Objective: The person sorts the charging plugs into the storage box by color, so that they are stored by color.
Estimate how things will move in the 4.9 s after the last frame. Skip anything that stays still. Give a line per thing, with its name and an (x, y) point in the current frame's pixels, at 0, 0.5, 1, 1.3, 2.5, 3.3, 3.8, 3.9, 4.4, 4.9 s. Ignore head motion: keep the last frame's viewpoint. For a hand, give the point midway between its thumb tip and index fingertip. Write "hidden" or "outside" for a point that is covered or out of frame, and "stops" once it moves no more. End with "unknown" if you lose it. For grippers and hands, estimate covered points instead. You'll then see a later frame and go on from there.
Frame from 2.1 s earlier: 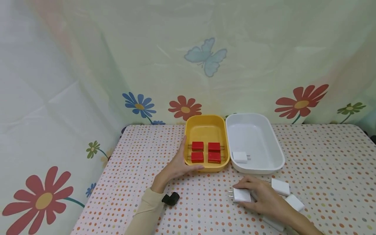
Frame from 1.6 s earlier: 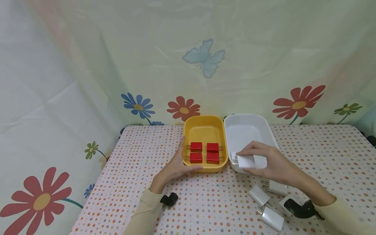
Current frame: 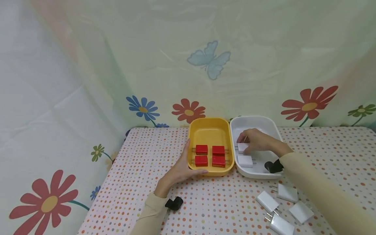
white charging plug: (283, 226) (283, 226) (283, 226) (283, 226) (282, 228) (279, 196) (263, 146) (259, 140) (248, 135) (243, 137)
right hand: (248, 149) (247, 147) (248, 149) (264, 175) (285, 228) (283, 199) (268, 148) (263, 142) (252, 135) (249, 137)

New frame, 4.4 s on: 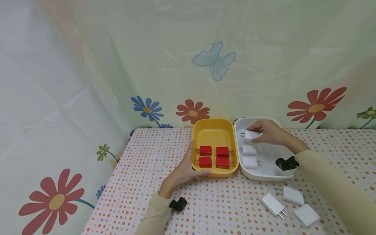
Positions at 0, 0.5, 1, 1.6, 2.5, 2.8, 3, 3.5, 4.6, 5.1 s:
white charging plug: (273, 204) (273, 204) (273, 204) (273, 204) (273, 204) (273, 204) (273, 204) (272, 203) (269, 198) (274, 151)
right hand: (257, 136) (254, 138) (253, 139) (254, 138) (260, 133) (265, 158) (271, 179) (278, 203) (271, 199) (277, 153)

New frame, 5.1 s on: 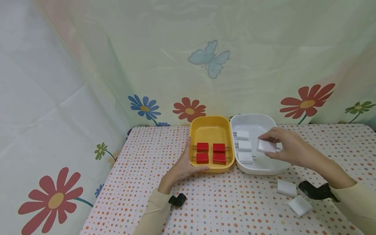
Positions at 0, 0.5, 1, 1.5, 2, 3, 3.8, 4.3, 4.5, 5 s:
white charging plug: (267, 146) (264, 151) (263, 157) stops
white charging plug: (287, 188) (287, 188) (287, 188) (287, 188) (287, 188) (286, 187) (289, 186) (304, 176) (298, 164) (271, 135)
right hand: (271, 148) (269, 152) (270, 159) (269, 158) (275, 150) (291, 187) (288, 185) (304, 177) (297, 166) (272, 138)

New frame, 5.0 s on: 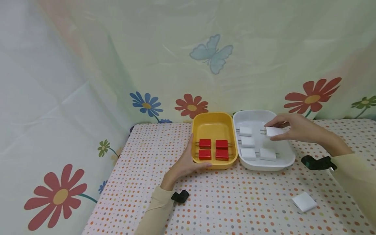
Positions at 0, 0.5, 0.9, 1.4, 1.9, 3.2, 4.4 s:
white charging plug: (274, 131) (265, 138) (265, 140) (264, 141) (265, 140) (268, 142) (268, 142)
white charging plug: (304, 202) (304, 202) (304, 202) (304, 202) (304, 202) (304, 202) (307, 184)
right hand: (276, 135) (271, 140) (271, 142) (273, 142) (273, 139) (304, 192) (311, 186)

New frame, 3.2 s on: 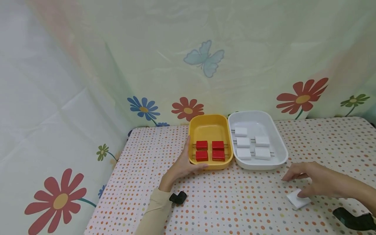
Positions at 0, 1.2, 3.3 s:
white charging plug: (298, 198) (300, 181) (256, 130)
right hand: (298, 188) (304, 183) (264, 129)

